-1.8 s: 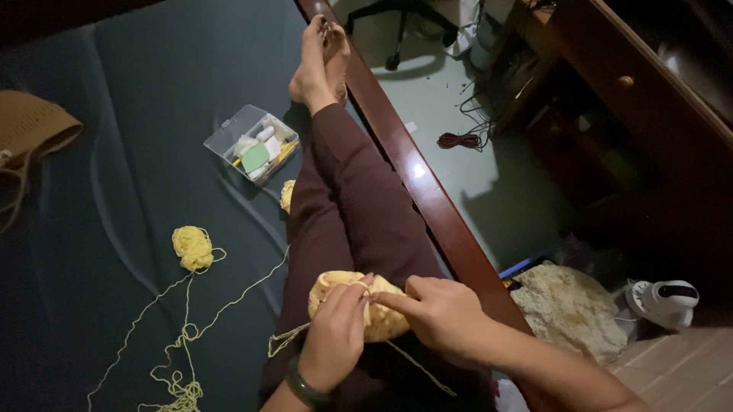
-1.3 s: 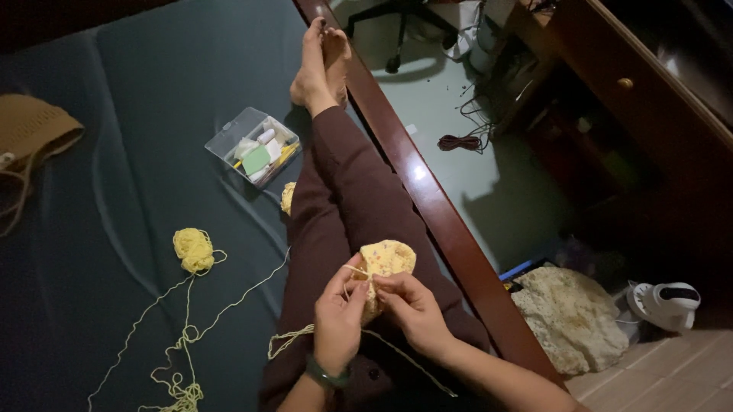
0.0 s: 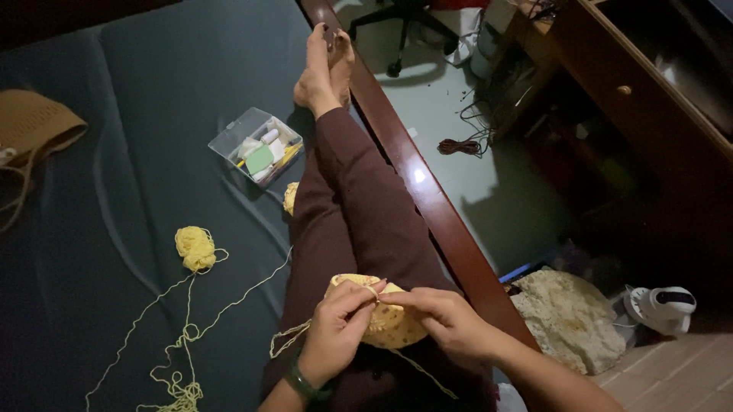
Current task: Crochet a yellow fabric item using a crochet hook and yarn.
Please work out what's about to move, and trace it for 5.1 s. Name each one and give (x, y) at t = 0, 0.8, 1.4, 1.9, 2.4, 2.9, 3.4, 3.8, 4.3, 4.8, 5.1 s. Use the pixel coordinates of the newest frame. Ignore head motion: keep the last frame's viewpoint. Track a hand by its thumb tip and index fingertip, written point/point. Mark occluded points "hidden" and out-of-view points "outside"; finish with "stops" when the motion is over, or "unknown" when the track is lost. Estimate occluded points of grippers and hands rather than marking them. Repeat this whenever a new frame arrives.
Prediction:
yellow speckled crochet piece: (383, 317) (383, 321) (386, 343) (371, 366) (396, 336) (385, 334) (384, 336) (379, 323) (388, 260) (377, 311) (382, 313)
yellow-handled crochet hook: (392, 299) (392, 293) (399, 308) (407, 305) (396, 306) (391, 304) (403, 306) (398, 303) (388, 285) (406, 294) (394, 295)
left hand: (374, 303)/(386, 285) (368, 297)/(372, 272) (382, 328)/(390, 303) (379, 331)/(392, 300) (387, 318)/(395, 296) (364, 310)/(380, 291) (364, 317)/(382, 305) (363, 309)/(379, 300) (364, 280)/(363, 253) (362, 299)/(379, 277) (369, 302)/(373, 314)
right hand: (428, 322)/(383, 299) (412, 299)/(393, 291) (415, 316)/(402, 309) (415, 307)/(397, 307) (420, 315)/(389, 299) (409, 309)/(378, 303) (408, 312)/(381, 316) (412, 311)/(382, 303) (389, 295)/(382, 281) (413, 302)/(383, 291) (416, 307)/(383, 295)

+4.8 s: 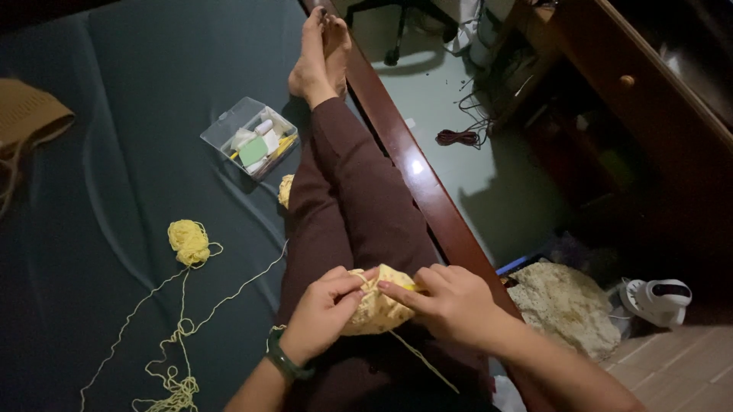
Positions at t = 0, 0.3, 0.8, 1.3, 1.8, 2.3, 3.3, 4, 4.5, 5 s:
yellow speckled crochet piece: (376, 304) (380, 307) (369, 267) (379, 313) (376, 359) (396, 335) (386, 341) (383, 260) (378, 302) (379, 320)
yellow-handled crochet hook: (405, 287) (393, 289) (389, 289) (393, 288) (404, 301) (396, 301) (397, 309) (383, 291) (404, 296) (389, 302)
left hand: (360, 292)/(377, 270) (368, 296)/(372, 307) (368, 297)/(369, 266) (360, 298)/(368, 266) (373, 324)/(384, 299) (384, 314)/(389, 286) (360, 318)/(381, 300) (364, 287)/(360, 256) (363, 300)/(374, 272) (366, 307)/(382, 282)
right hand: (412, 295)/(381, 285) (415, 301)/(382, 289) (391, 293)/(381, 282) (412, 294)/(396, 284) (409, 304)/(396, 302) (426, 313)/(387, 294) (404, 314)/(379, 319) (387, 295)/(381, 285) (414, 300)/(380, 297) (424, 317)/(376, 302)

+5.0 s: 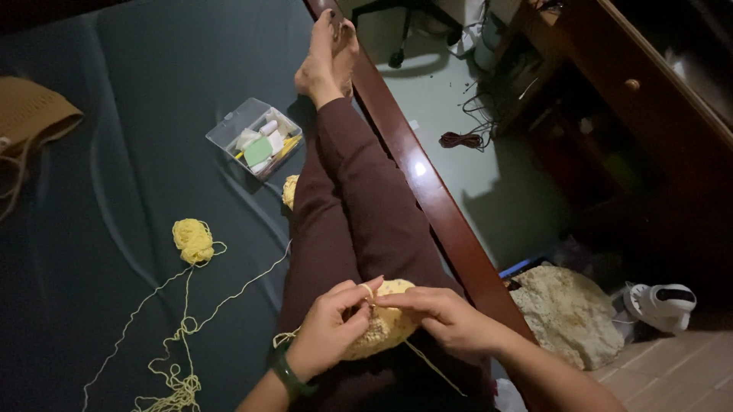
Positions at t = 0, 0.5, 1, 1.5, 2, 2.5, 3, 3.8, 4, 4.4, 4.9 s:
yellow speckled crochet piece: (381, 319) (386, 265) (388, 319) (365, 370) (395, 335) (386, 345) (375, 318) (380, 252) (382, 260) (376, 283) (391, 317)
yellow-handled crochet hook: (392, 302) (390, 294) (393, 296) (408, 308) (392, 303) (393, 316) (400, 313) (385, 294) (386, 292) (403, 296) (396, 309)
left hand: (368, 307)/(385, 282) (368, 291)/(365, 259) (383, 309)/(379, 276) (367, 335)/(390, 305) (388, 312)/(387, 290) (363, 324)/(382, 319) (359, 322)/(376, 294) (370, 292)/(363, 256) (370, 297)/(360, 254) (357, 304)/(362, 259) (376, 328)/(384, 294)
right hand: (426, 317)/(378, 302) (395, 300)/(385, 285) (409, 303)/(395, 292) (405, 312)/(398, 312) (413, 309)/(386, 302) (421, 321)/(383, 326) (411, 317)/(382, 314) (399, 304)/(385, 290) (399, 300)/(384, 289) (414, 298)/(379, 294) (428, 317)/(390, 313)

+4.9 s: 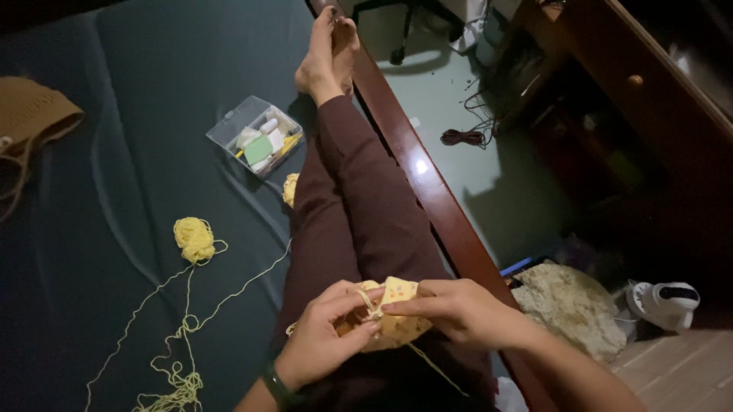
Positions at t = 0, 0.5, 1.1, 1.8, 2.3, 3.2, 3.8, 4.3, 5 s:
yellow speckled crochet piece: (392, 314) (381, 307) (373, 300) (364, 294) (366, 309) (359, 302) (361, 310) (380, 285) (370, 323)
yellow-handled crochet hook: (397, 306) (410, 302) (391, 306) (391, 302) (382, 305) (369, 314) (371, 314) (366, 305) (381, 303)
left hand: (377, 324)/(386, 290) (374, 306)/(379, 284) (362, 313)/(374, 297) (368, 328)/(376, 296) (355, 346)/(325, 323) (341, 329)/(345, 297) (366, 321)/(351, 296) (375, 322)/(344, 278) (356, 307)/(344, 269)
right hand: (429, 313)/(391, 309) (425, 308)/(385, 306) (417, 312)/(379, 307) (404, 317)/(372, 302) (406, 318)/(364, 304) (399, 335)/(357, 312) (402, 335)/(359, 311) (390, 325)/(362, 304) (401, 309)/(383, 298)

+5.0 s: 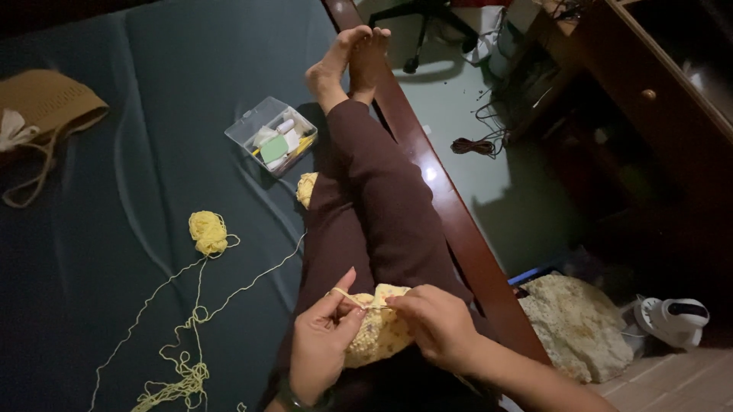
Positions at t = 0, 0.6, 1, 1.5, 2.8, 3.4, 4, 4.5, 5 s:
yellow speckled crochet piece: (376, 326) (381, 351) (384, 355) (386, 369) (396, 353) (379, 342) (384, 352) (374, 270) (380, 253)
yellow-handled crochet hook: (387, 307) (405, 309) (401, 322) (398, 323) (389, 318) (385, 320) (403, 325) (403, 296) (389, 290)
left hand: (362, 310)/(352, 272) (365, 318)/(367, 282) (373, 325)/(382, 297) (383, 338)/(371, 334) (378, 336)/(383, 289) (362, 327)/(375, 293) (361, 333)/(362, 344) (365, 290)/(375, 262) (372, 290)/(351, 261)
right hand: (407, 314)/(390, 302) (407, 313)/(394, 314) (419, 323)/(401, 316) (411, 323)/(399, 318) (423, 327)/(381, 318) (414, 327)/(372, 320) (410, 330)/(379, 335) (402, 302)/(381, 289) (393, 299)/(384, 279)

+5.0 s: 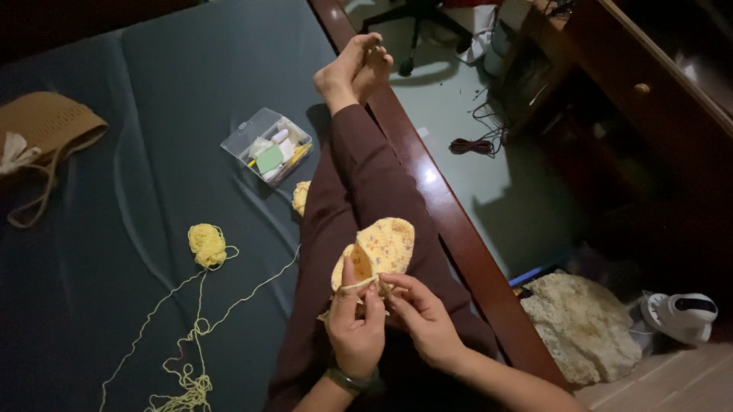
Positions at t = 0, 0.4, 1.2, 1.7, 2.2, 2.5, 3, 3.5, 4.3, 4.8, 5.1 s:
yellow speckled crochet piece: (377, 254) (377, 253) (388, 282) (389, 320) (400, 348) (404, 352) (406, 347) (379, 290) (375, 307) (393, 371) (401, 365)
yellow-handled crochet hook: (387, 291) (386, 294) (394, 299) (401, 311) (412, 321) (419, 321) (405, 320) (399, 303) (406, 313) (409, 326) (409, 320)
left hand: (370, 291)/(348, 263) (372, 299)/(370, 278) (378, 307)/(351, 261) (376, 321)/(375, 322) (382, 336)/(383, 287) (388, 333)/(390, 291) (383, 324)/(385, 283) (379, 308)/(387, 303) (391, 321)/(392, 293) (388, 354)/(378, 339) (394, 334)/(399, 298)
right hand: (392, 299)/(382, 279) (396, 300)/(384, 282) (402, 310)/(393, 298) (425, 317)/(406, 306) (423, 327)/(385, 329) (428, 330)/(391, 336) (431, 323)/(399, 317) (403, 308)/(393, 296) (423, 318)/(409, 310) (425, 320)/(410, 321) (414, 318)/(409, 319)

